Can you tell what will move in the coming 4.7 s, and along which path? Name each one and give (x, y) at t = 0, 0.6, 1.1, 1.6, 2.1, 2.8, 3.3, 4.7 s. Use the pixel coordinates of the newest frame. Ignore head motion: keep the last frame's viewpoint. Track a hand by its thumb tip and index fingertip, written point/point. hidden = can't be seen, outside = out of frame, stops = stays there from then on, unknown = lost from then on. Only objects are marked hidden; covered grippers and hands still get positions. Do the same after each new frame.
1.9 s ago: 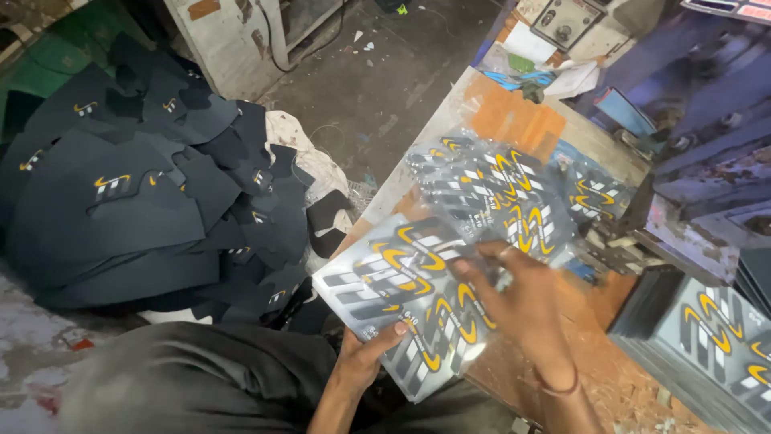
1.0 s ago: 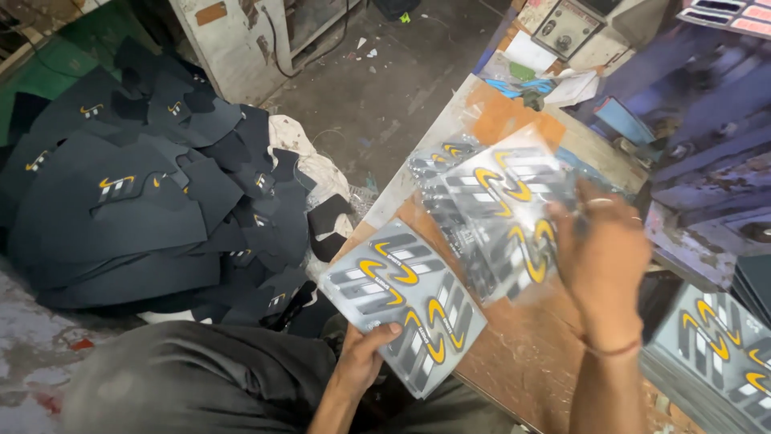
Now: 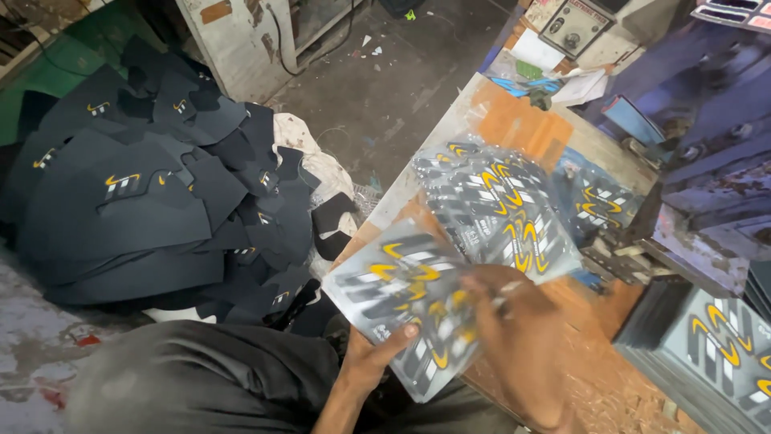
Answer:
stack of grey and yellow logo transfer sheets: (404, 307) (399, 307) (411, 306) (414, 317) (418, 313) (407, 315) (411, 319) (402, 307)
right hand: (473, 282)/(483, 267) (454, 284)/(467, 267) (474, 271)/(500, 242) (534, 271)/(529, 261) (469, 279)/(490, 256) (476, 271)/(487, 266) (487, 267)/(486, 261) (459, 287)/(474, 262)

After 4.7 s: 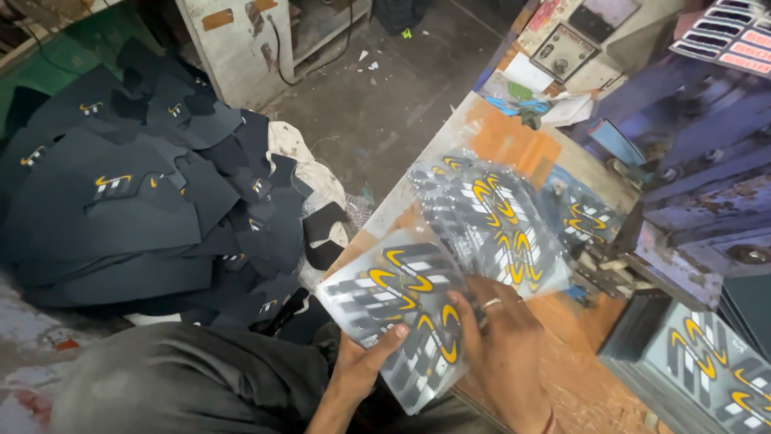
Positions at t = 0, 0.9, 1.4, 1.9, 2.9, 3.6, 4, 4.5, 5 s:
stack of grey and yellow logo transfer sheets: (395, 316) (395, 319) (400, 318) (397, 316) (377, 313) (396, 325) stops
left hand: (403, 329)/(397, 305) (398, 336)/(395, 300) (398, 336)/(394, 304) (392, 336)/(386, 301) (373, 380)/(361, 336) (393, 343)/(381, 308) (400, 342)/(394, 312) stops
right hand: (452, 297)/(466, 273) (464, 287)/(490, 255) (513, 234)/(542, 207) (537, 227)/(554, 219) (485, 304)/(493, 283) (533, 286)/(529, 274) (446, 303)/(467, 278) (470, 280)/(494, 254) (493, 263)/(518, 241)

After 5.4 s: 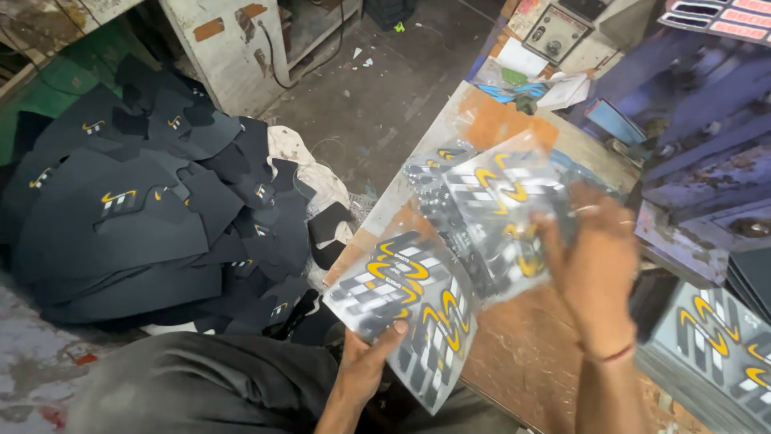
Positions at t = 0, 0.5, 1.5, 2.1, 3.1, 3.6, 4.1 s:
right hand: (539, 219)/(565, 202) (537, 215)/(560, 199) (469, 281)/(473, 269) (518, 267)/(502, 257) (461, 270)/(463, 255) (552, 204)/(568, 189) (575, 217)/(591, 199)

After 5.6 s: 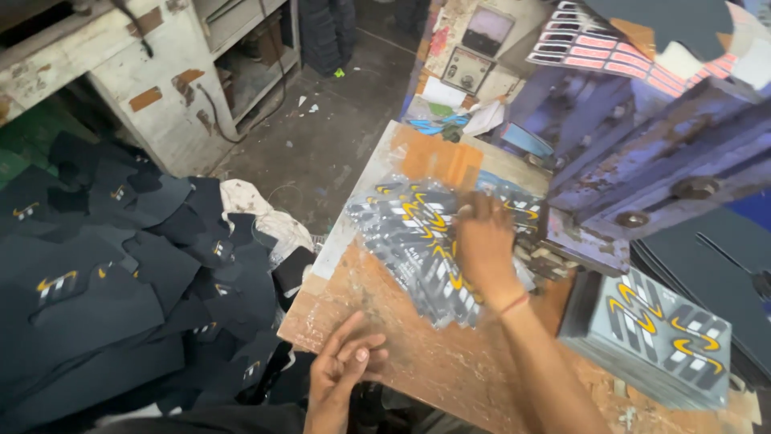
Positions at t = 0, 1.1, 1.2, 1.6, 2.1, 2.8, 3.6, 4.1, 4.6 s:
stack of grey and yellow logo transfer sheets: (663, 334) (685, 349) (687, 349) (693, 359) (500, 397) (389, 360) (426, 374) (413, 334) (388, 360)
left hand: (362, 354)/(357, 320) (631, 367)/(605, 329) (632, 365)/(606, 326) (634, 365)/(597, 306) outside (377, 366)/(381, 334) (356, 371)/(380, 337) unknown
right hand: (462, 218)/(464, 209) (713, 378)/(746, 387) (718, 377)/(741, 381) (734, 370)/(734, 380) outside/(597, 393) (412, 353)/(414, 316) (445, 376)/(449, 335) (472, 385)/(467, 330) (441, 392)/(437, 355)

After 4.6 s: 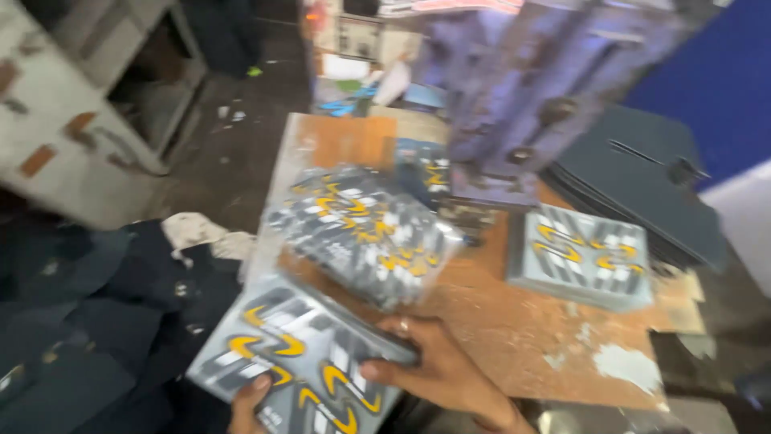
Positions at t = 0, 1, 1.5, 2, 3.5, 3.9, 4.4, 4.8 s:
stack of grey and yellow logo transfer sheets: (301, 365) (322, 351) (299, 353) (301, 356) (300, 354) (290, 353) (296, 357) (293, 362)
right hand: (362, 377)/(359, 341) (345, 325)/(351, 287) (334, 323)/(337, 289) (342, 314)/(339, 286) (348, 277)/(358, 243) (310, 324)/(315, 287) (373, 239)/(380, 231) (340, 290)/(352, 268)

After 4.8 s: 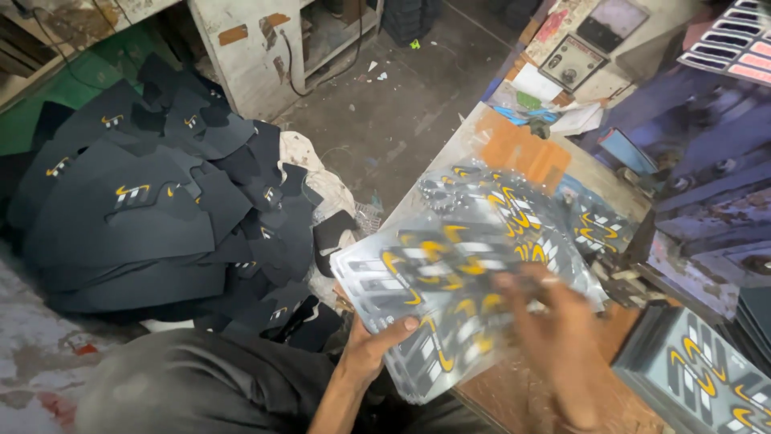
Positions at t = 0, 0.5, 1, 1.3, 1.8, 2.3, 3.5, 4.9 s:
stack of grey and yellow logo transfer sheets: (416, 311) (416, 308) (418, 304) (413, 304) (412, 302) (411, 302) (418, 304) (406, 299)
right hand: (509, 277)/(525, 263) (464, 282)/(483, 255) (577, 234)/(593, 219) (459, 276)/(482, 249) (580, 230)/(600, 211) (461, 281)/(481, 253) (550, 236)/(580, 216) (458, 281)/(475, 260)

